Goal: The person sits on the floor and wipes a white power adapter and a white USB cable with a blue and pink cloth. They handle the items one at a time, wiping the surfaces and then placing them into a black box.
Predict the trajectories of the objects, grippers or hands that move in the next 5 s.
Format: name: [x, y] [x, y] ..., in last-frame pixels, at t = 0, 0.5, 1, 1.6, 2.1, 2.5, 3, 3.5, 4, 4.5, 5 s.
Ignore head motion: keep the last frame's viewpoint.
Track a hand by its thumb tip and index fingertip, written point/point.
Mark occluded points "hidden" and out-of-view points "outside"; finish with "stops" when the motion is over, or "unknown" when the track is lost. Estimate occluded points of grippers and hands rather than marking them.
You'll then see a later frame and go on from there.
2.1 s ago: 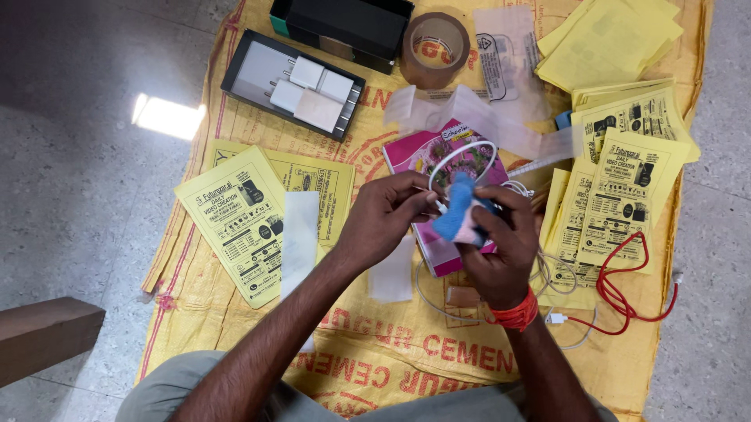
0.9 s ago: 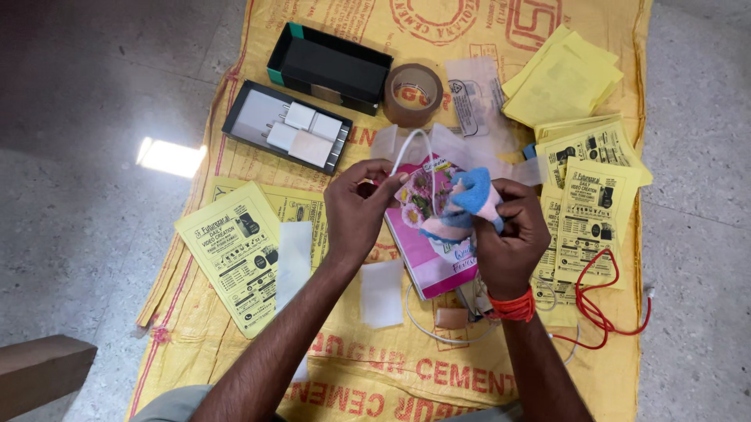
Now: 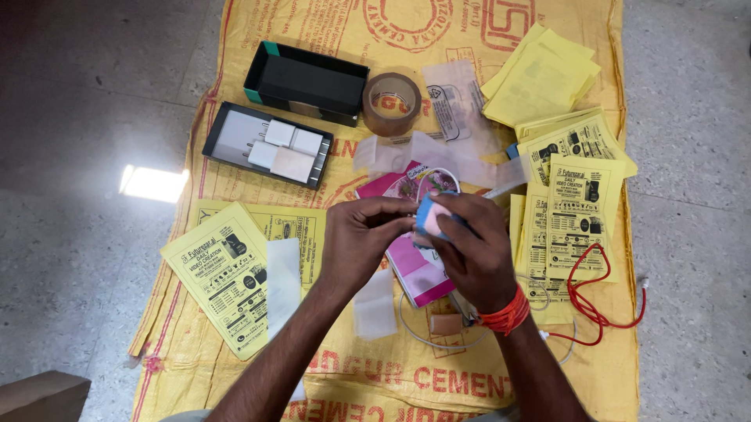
blue and pink cloth: [434, 219] [454, 217] [439, 229] [478, 213] [452, 222] [480, 213] [442, 214] [437, 240] [434, 228] [447, 222] [421, 238]
white USB cable: [438, 175] [420, 209] [443, 198] [404, 202] [424, 207] [412, 195] [428, 227] [431, 203] [422, 207] [407, 181] [423, 189]
left hand: [415, 220]/[417, 203] [396, 208]/[394, 199] [404, 212]/[401, 201] [358, 176]/[352, 162] [418, 223]/[418, 193] [371, 189]/[375, 180] [420, 226]/[421, 216] [424, 235]/[429, 227] [385, 198]/[388, 192] [349, 175]/[351, 167] [418, 220]/[415, 208]
right hand: [430, 235]/[440, 217] [448, 228]/[458, 208] [428, 236]/[442, 218] [466, 213]/[479, 204] [444, 225]/[450, 211] [476, 205]/[482, 198] [438, 238]/[452, 220] [434, 241]/[435, 216] [450, 226]/[446, 213] [464, 222]/[458, 209] [434, 244]/[427, 222]

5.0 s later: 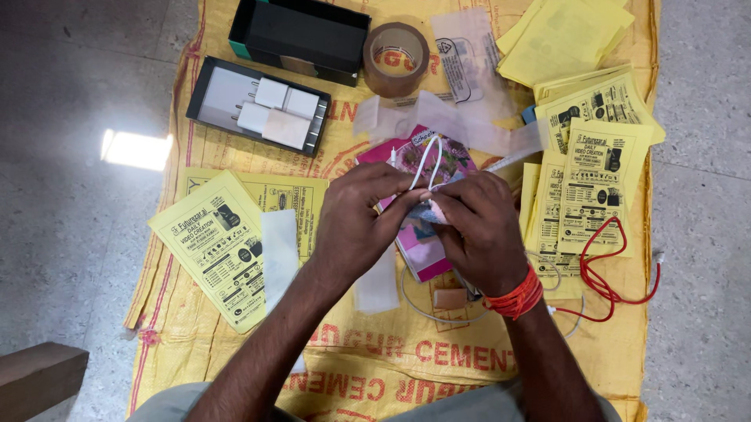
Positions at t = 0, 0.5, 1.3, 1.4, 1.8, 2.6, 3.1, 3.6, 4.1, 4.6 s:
blue and pink cloth: [426, 215] [423, 211] [442, 196] [470, 182] [502, 167] [432, 233] [476, 221] [449, 226] [425, 240] [430, 232]
white USB cable: [429, 161] [397, 165] [333, 138] [290, 118] [294, 112] [397, 150] [371, 145] [394, 152] [385, 172] [386, 163]
left hand: [423, 195]/[420, 182] [418, 191]/[417, 190] [289, 114]/[294, 111] [256, 100]/[266, 100] [315, 122]/[331, 132] [415, 196]/[417, 182] [376, 152]/[379, 161] [407, 176]/[405, 170] [435, 212]/[423, 179] [417, 190]/[420, 163]
right hand: [440, 221]/[433, 197] [437, 217]/[434, 195] [474, 196]/[467, 177] [497, 184]/[489, 164] [519, 165]/[520, 148] [453, 217]/[443, 196] [484, 197]/[483, 174] [452, 200]/[454, 198] [427, 211]/[426, 203] [426, 208]/[438, 200]

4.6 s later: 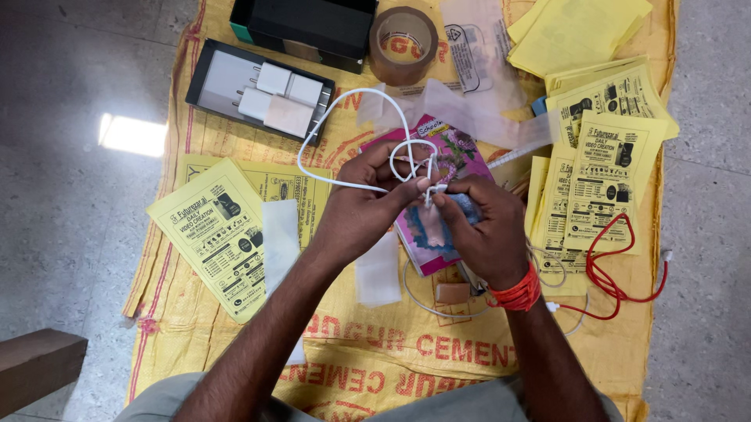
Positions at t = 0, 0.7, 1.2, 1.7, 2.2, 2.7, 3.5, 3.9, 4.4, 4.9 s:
blue and pink cloth: [437, 225] [453, 216] [438, 219] [479, 201] [464, 211] [454, 222] [476, 223] [474, 229] [474, 235] [458, 260]
white USB cable: [393, 152] [398, 155] [404, 153] [435, 140] [437, 152] [416, 152] [426, 153] [448, 165] [444, 176] [427, 207]
left hand: [424, 182]/[428, 153] [429, 182]/[422, 177] [411, 157]/[418, 153] [390, 144]/[399, 150] [424, 196]/[428, 168] [385, 152]/[375, 148] [351, 123]/[318, 69] [412, 174]/[356, 90] [390, 139]/[394, 141] [403, 167]/[409, 155]
right hand: [433, 200]/[445, 192] [427, 206]/[450, 195] [454, 186]/[462, 195] [509, 162]/[504, 169] [485, 171]/[489, 187] [476, 182]/[476, 192] [503, 177]/[486, 191] [510, 181]/[489, 191] [497, 189]/[480, 197] [468, 215]/[455, 220]

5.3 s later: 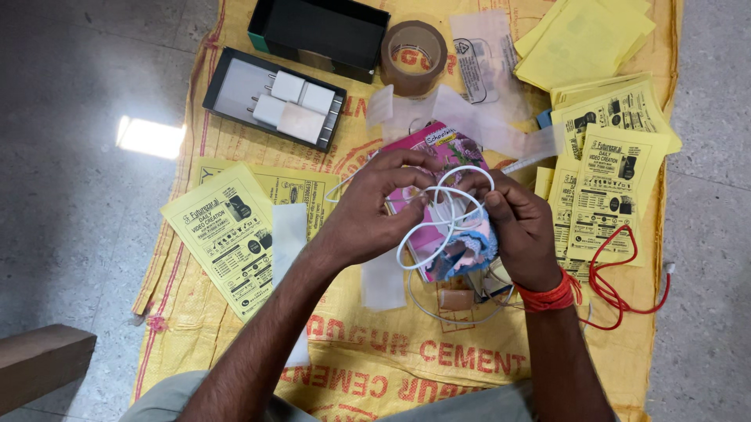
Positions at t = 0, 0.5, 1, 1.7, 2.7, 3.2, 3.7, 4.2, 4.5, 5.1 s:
blue and pink cloth: [465, 249] [458, 255] [462, 239] [445, 241] [543, 206] [565, 194] [477, 172] [473, 180] [470, 189] [523, 173]
white USB cable: [441, 215] [421, 189] [427, 206] [434, 217] [453, 172] [444, 166] [474, 176] [479, 176] [502, 179] [446, 161]
left hand: [425, 203]/[438, 192] [404, 159]/[411, 152] [417, 194]/[434, 154] [439, 213]/[445, 204] [331, 111]/[319, 79] [392, 157]/[392, 125] [443, 210]/[458, 180] [424, 213]/[459, 185] [428, 220]/[460, 196] [404, 183]/[428, 156]
right hand: [489, 196]/[464, 194] [470, 205]/[457, 215] [463, 206]/[458, 198] [447, 203]/[457, 198] [563, 173]/[570, 174] [593, 160]/[606, 170] [510, 183]/[503, 160] [471, 199]/[476, 176] [479, 193]/[473, 186] [574, 179]/[547, 156]

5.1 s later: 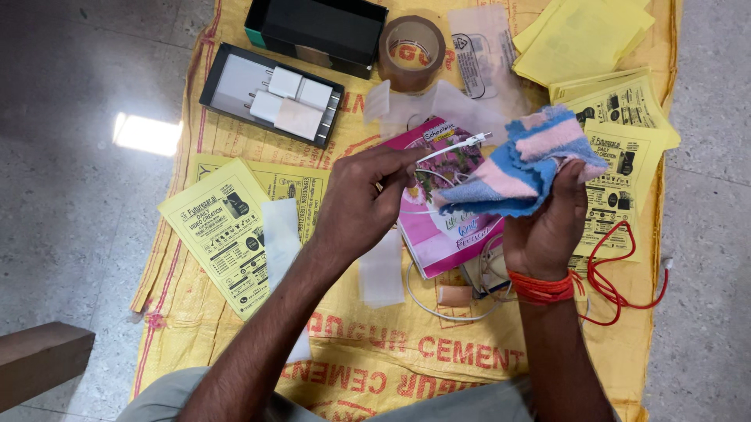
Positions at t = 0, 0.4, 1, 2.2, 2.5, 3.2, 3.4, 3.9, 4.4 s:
blue and pink cloth: [522, 166] [486, 188] [477, 193] [498, 193] [463, 199] [474, 200] [508, 194] [474, 202] [494, 198]
white USB cable: [444, 155] [442, 188] [501, 176] [465, 188] [459, 179] [468, 184] [468, 182] [482, 182] [463, 190]
left hand: [401, 178]/[425, 150] [439, 207]/[450, 195] [438, 202]/[443, 197] [430, 201]/[435, 192] [429, 203]/[436, 193] [436, 208]/[439, 199] [424, 196]/[428, 185] [435, 211]/[438, 202] [423, 196]/[429, 186]
right hand: [573, 172]/[547, 149] [494, 182]/[485, 174] [472, 189]/[470, 174] [517, 175]/[500, 160] [464, 186]/[461, 169] [477, 187]/[475, 171] [533, 168]/[515, 158] [473, 192]/[477, 171] [511, 179]/[493, 177]

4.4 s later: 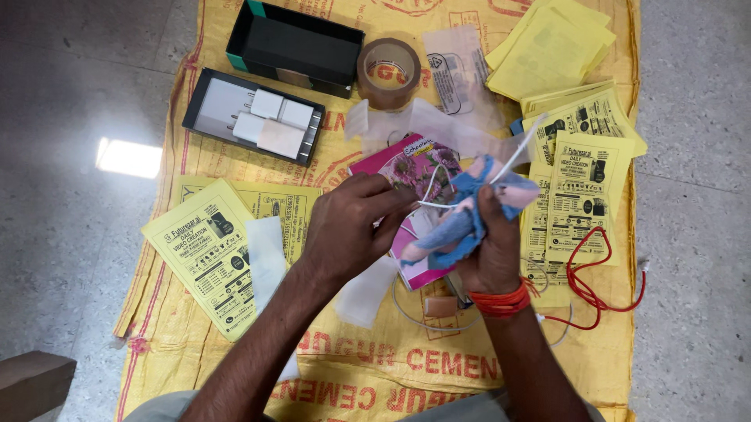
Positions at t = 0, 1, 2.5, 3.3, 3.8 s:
blue and pink cloth: [475, 211] [520, 201] [481, 207] [478, 209] [524, 199]
white USB cable: [446, 204] [464, 190] [459, 201] [474, 201] [485, 187]
left hand: [407, 210]/[412, 201] [409, 205]/[410, 194] [414, 217]/[424, 204] [421, 214]/[426, 203] [414, 209]/[429, 183]
right hand: [491, 192]/[474, 190] [551, 175]/[526, 168] [485, 198]/[479, 186] [489, 200]/[481, 185] [560, 186]/[525, 178]

